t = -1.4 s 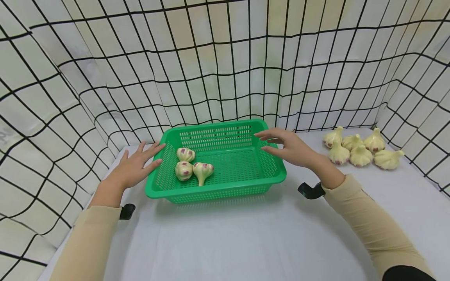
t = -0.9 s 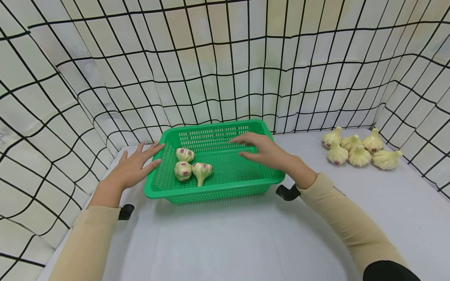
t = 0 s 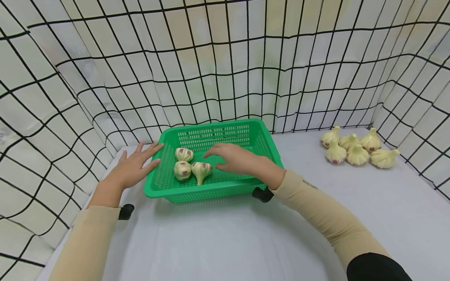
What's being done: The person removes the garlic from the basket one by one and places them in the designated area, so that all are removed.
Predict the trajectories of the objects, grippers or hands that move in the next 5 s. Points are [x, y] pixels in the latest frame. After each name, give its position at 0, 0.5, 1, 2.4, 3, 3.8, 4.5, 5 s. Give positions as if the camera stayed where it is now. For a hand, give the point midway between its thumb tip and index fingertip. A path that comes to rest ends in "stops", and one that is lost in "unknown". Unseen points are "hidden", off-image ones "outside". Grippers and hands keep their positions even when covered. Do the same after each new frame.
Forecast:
garlic bulb: [201, 171] [201, 171] [201, 171] [204, 167] [214, 155] [224, 150] [235, 146] [245, 151]
right hand: [202, 164] [201, 157] [197, 159] [194, 165] [204, 153] [216, 150] [226, 148] [238, 152]

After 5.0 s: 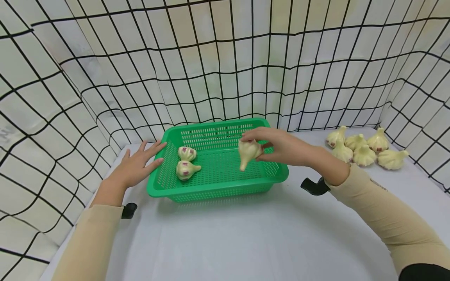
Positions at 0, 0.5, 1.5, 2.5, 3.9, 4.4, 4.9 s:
garlic bulb: [248, 151] [273, 146] [312, 158] [340, 170] [354, 176] stops
right hand: [241, 152] [264, 148] [304, 159] [333, 168] [349, 172] stops

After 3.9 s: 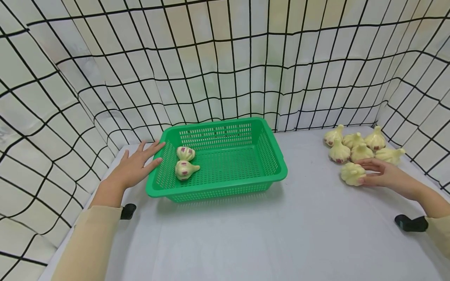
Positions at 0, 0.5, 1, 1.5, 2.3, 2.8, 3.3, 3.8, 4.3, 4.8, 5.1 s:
right hand: [347, 170] [348, 171] [350, 170] [353, 168] [358, 150] [328, 138] [288, 131] [256, 119] [227, 116] [199, 140] [189, 147]

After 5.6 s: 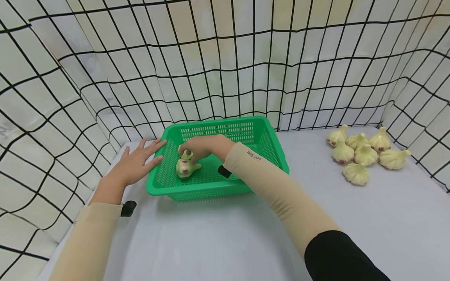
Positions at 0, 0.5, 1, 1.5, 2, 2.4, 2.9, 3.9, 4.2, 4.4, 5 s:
garlic bulb: [185, 169] [185, 169] [188, 170] [186, 171] [190, 160] [199, 152] [210, 148] [242, 148] [253, 149] [259, 150] [288, 151]
right hand: [177, 161] [174, 166] [177, 169] [174, 170] [180, 161] [189, 154] [201, 149] [232, 150] [243, 151] [250, 152] [277, 151]

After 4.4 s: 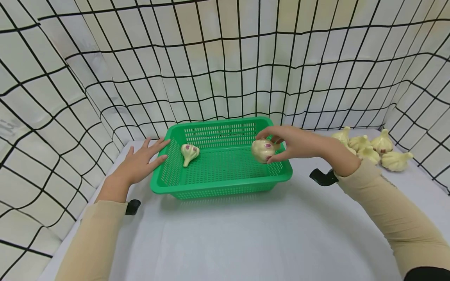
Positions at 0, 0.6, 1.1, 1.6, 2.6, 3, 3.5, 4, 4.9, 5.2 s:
garlic bulb: [263, 151] [292, 151] [310, 151] [331, 149] [372, 148] [384, 150] [391, 161] [388, 170] [383, 173] [383, 171]
right hand: [254, 152] [281, 152] [299, 151] [320, 149] [356, 145] [370, 147] [375, 157] [372, 167] [367, 170] [367, 170]

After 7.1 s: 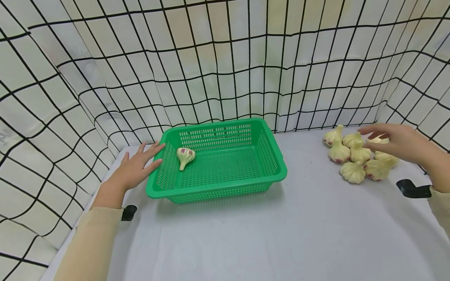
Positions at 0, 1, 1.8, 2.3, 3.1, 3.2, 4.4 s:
garlic bulb: [185, 156] [185, 156] [185, 156] [185, 156] [185, 156] [185, 156] [193, 152]
right hand: [350, 139] [283, 120] [220, 123] [191, 143] [175, 153] [175, 154] [182, 151]

